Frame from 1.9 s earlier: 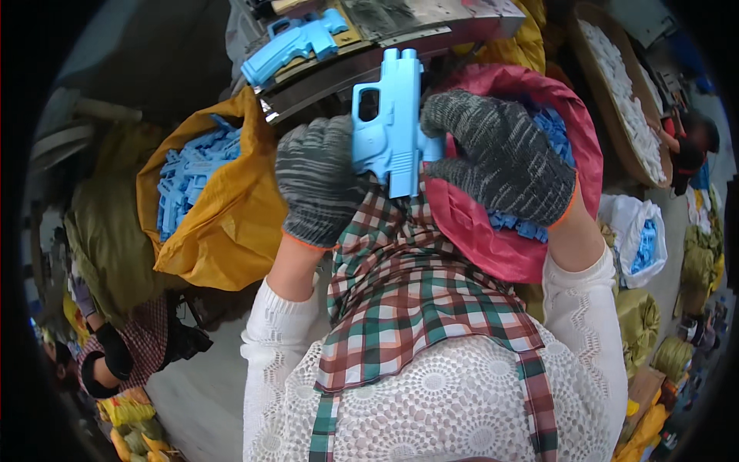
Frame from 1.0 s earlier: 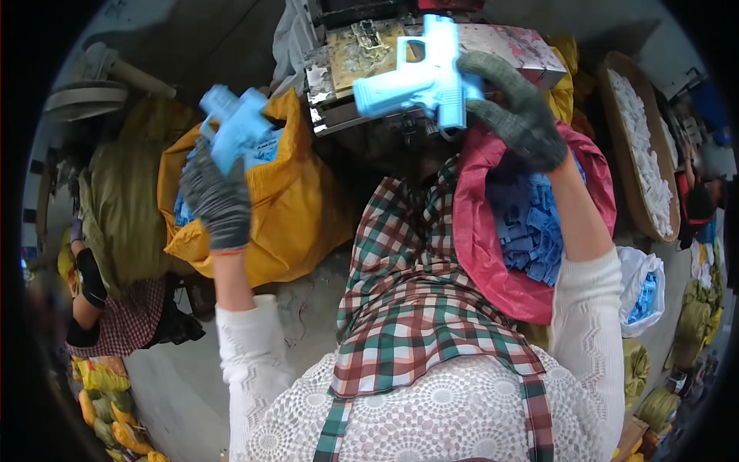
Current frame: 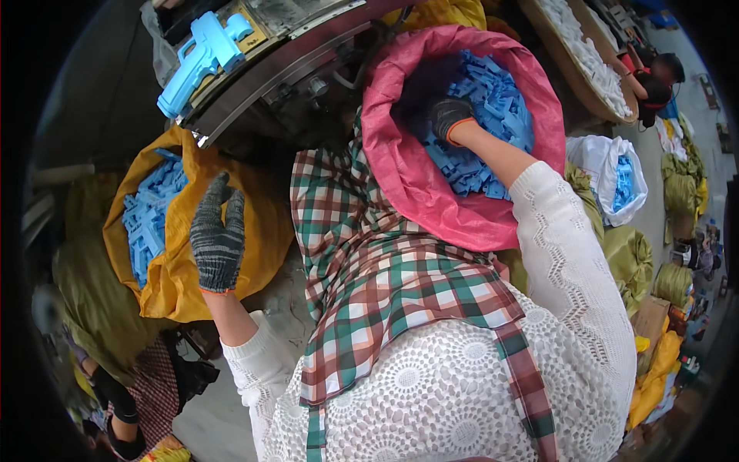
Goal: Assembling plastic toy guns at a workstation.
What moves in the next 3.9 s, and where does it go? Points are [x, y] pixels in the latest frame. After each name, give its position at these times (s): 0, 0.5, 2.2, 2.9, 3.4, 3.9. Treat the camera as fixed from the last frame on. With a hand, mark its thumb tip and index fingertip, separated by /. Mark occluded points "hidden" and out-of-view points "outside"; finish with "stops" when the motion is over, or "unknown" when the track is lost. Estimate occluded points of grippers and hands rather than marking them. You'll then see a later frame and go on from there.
light blue plastic toy gun: hidden [329, 199] [191, 58] stops
light blue plastic toy gun: hidden hidden hidden [452, 85] [380, 131] [296, 91]
left hand: [237, 200]/[226, 177] [350, 193]/[338, 146] [150, 238]/[132, 241] [135, 199]/[116, 203] [367, 168]/[362, 130] [207, 98]/[222, 76]
right hand: [436, 124]/[437, 111] [362, 165]/[327, 155] [436, 98]/[432, 85] [466, 76]/[471, 63] [372, 139]/[356, 89] [354, 110]/[318, 77]

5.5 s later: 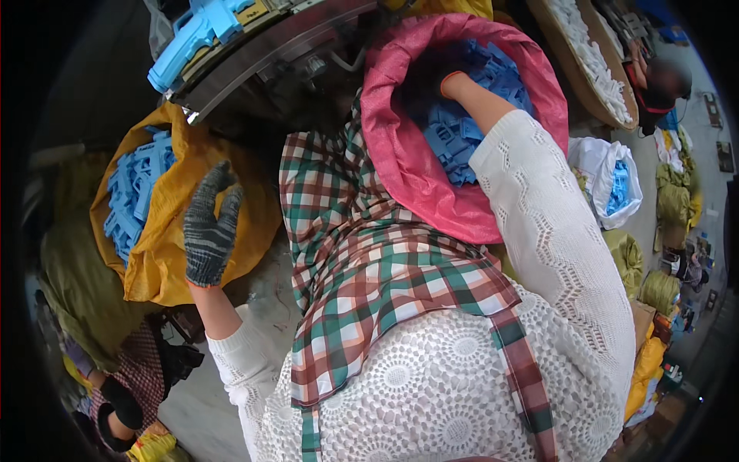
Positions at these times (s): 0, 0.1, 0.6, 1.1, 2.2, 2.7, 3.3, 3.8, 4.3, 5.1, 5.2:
light blue plastic toy gun: [201, 32] [201, 32] [201, 32] [212, 20] hidden hidden hidden hidden hidden hidden hidden
light blue plastic toy gun: hidden hidden [327, 123] [276, 2] [187, 24] [187, 24] [187, 24] [204, 8] [117, 210] hidden hidden
light blue plastic toy gun: hidden hidden hidden hidden hidden hidden [331, 94] outside [191, 25] [186, 38] [186, 38]
light blue plastic toy gun: hidden hidden hidden hidden hidden hidden hidden hidden hidden [406, 137] [363, 143]
left hand: [230, 194]/[220, 167] [243, 192]/[236, 165] [353, 168]/[322, 98] [206, 49]/[171, 21] [284, 187]/[278, 161] [298, 196]/[285, 161] [308, 127]/[292, 89] [193, 64]/[166, 34] [126, 229]/[96, 225] [329, 170]/[312, 117] [346, 167]/[323, 113]
right hand: [415, 86]/[414, 77] [423, 87]/[421, 78] [380, 116]/[334, 89] [376, 18]/outside [433, 81]/[436, 68] [457, 74]/[452, 67] [397, 125]/[374, 74] [359, 9]/outside outside [429, 127]/[405, 103] [393, 122]/[360, 84]

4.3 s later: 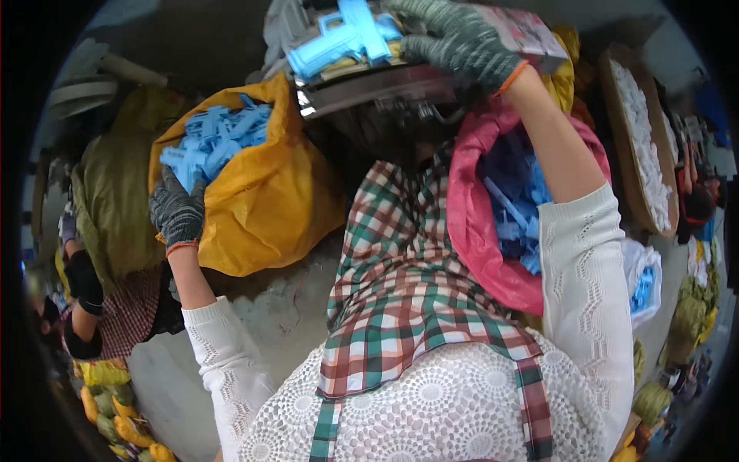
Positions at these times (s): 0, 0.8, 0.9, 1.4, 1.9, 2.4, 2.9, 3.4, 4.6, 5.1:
light blue plastic toy gun: [349, 38] [341, 47] [341, 47] [341, 47] [358, 30] [199, 157] hidden hidden hidden hidden
light blue plastic toy gun: hidden [483, 198] [457, 193] [433, 119] [425, 73] [346, 37] [334, 47] [334, 47] [354, 45] hidden
light blue plastic toy gun: hidden hidden hidden hidden hidden hidden hidden [471, 202] [435, 90] [353, 38]
left hand: [193, 179]/[166, 160] [413, 205]/[418, 158] [430, 207]/[428, 158] [301, 119]/[299, 98] [317, 72]/[304, 35] [204, 172]/[176, 151] [365, 234]/[368, 195] [439, 226]/[436, 185] [317, 85]/[306, 47] [225, 157]/[191, 137]
right hand: [405, 42]/[389, 17] [499, 195]/[486, 171] [479, 184]/[465, 147] [482, 159]/[481, 117] [464, 112]/[456, 62] [413, 41]/[396, 15] [515, 220]/[510, 203] [493, 171]/[481, 136] [483, 119]/[477, 69] [398, 41]/[380, 17]

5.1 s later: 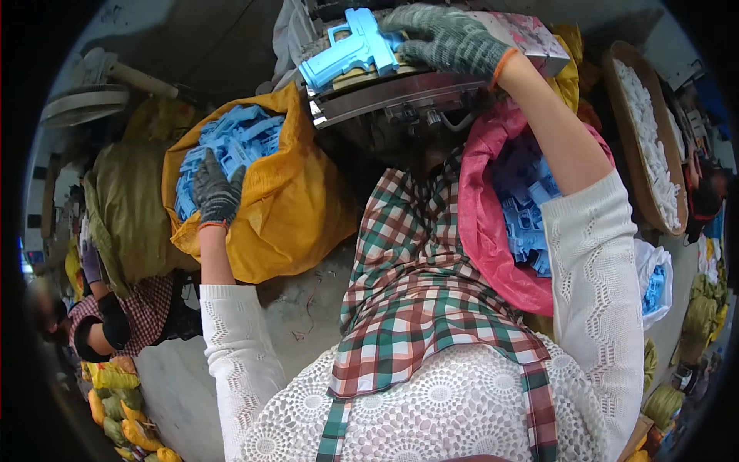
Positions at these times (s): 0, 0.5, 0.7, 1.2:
left hand: [236, 169]/[202, 151] [278, 218]/[259, 212] [260, 223]/[246, 208] [250, 226]/[239, 217]
right hand: [399, 52]/[380, 29] [524, 239]/[514, 212] [521, 257]/[510, 235] [523, 254]/[518, 231]

